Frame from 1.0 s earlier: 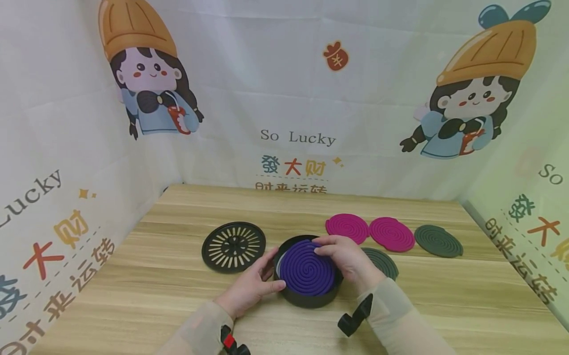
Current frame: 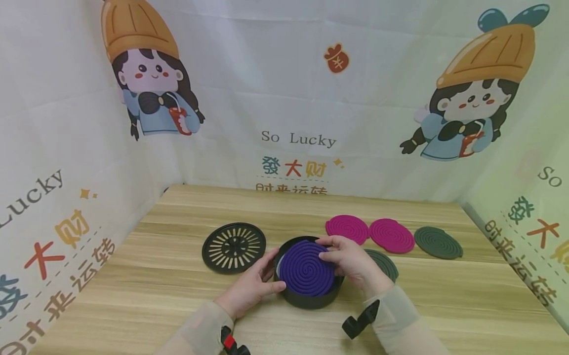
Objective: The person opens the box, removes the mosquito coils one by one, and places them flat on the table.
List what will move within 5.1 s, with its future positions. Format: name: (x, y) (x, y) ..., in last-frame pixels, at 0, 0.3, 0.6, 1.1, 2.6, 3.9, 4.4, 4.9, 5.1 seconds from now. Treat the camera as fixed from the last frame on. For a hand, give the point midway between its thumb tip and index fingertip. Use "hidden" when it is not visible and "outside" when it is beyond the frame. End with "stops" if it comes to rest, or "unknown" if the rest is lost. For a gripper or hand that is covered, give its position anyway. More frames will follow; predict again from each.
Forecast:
purple mosquito coil: (307, 268) (307, 268) (306, 267) (307, 268) (333, 251) (401, 258) (420, 266) (428, 271) (428, 274)
right hand: (309, 243) (308, 244) (308, 244) (308, 244) (337, 232) (402, 244) (419, 253) (426, 259) (425, 261)

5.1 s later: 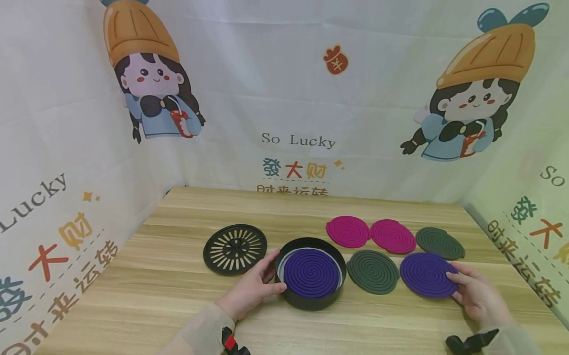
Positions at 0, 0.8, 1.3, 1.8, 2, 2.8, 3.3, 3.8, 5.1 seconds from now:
right hand: (427, 262) (429, 263) (434, 265) (438, 266) (439, 267) (440, 269) (421, 250) (360, 234) (310, 239)

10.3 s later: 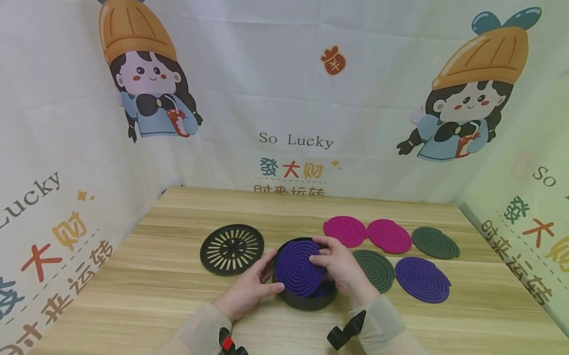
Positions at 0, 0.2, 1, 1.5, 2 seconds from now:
purple mosquito coil: (300, 268) (299, 267) (314, 258) (336, 252) (371, 251)
right hand: (302, 243) (304, 243) (319, 238) (340, 234) (373, 235)

